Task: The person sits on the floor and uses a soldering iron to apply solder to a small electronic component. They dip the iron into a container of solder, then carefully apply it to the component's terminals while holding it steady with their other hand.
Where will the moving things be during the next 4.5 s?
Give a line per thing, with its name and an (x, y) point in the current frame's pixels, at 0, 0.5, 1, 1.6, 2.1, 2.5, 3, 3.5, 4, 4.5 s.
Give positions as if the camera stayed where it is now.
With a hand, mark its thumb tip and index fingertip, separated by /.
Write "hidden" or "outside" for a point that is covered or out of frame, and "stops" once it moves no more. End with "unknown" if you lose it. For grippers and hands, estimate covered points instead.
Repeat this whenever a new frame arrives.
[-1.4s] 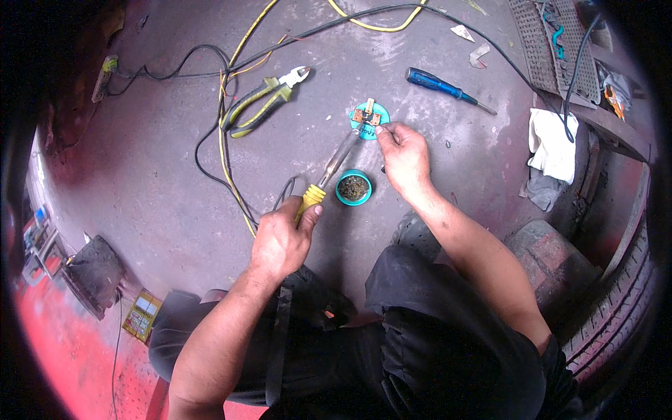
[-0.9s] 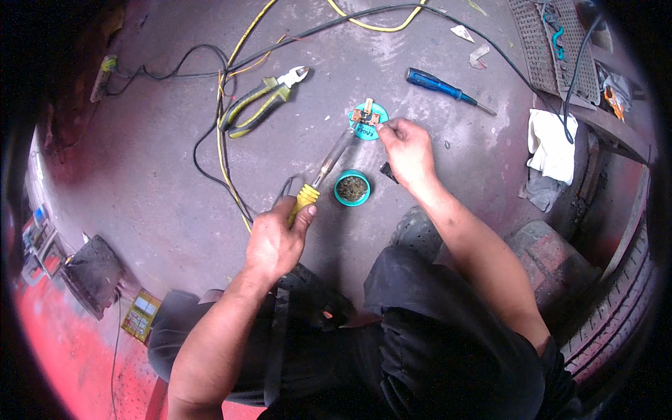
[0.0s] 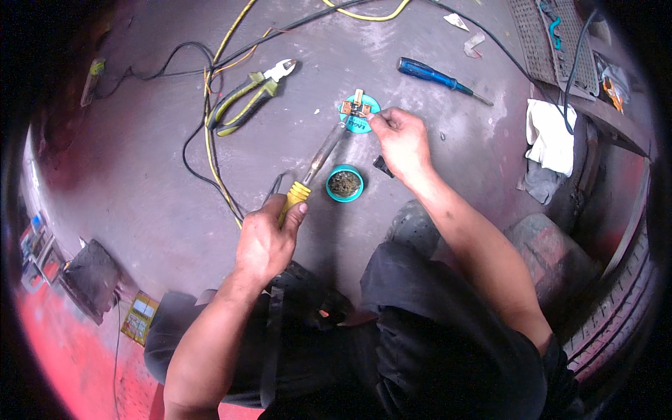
soldering iron with yellow handle: (304, 184) (291, 200) (317, 86) (323, 96) (264, 158) (298, 198) (304, 193) (311, 190) stops
thin silver solder wire: (376, 114) (399, 119) (384, 107) (380, 112) (378, 117) (376, 121) (373, 118) stops
left hand: (304, 207)/(285, 214) (293, 221)/(280, 234) (329, 125)/(319, 118) (337, 130)/(327, 125) (286, 192)/(273, 192) (302, 228)/(284, 236) (308, 222)/(286, 228) (313, 218)/(292, 227) (315, 213)/(293, 223) (318, 213)/(296, 222)
right hand: (370, 116)/(375, 124) (376, 127)/(389, 121) (369, 121)/(375, 108) (371, 118)/(373, 110) (383, 135)/(385, 132) (371, 126)/(374, 124) (371, 122)/(374, 128) stops

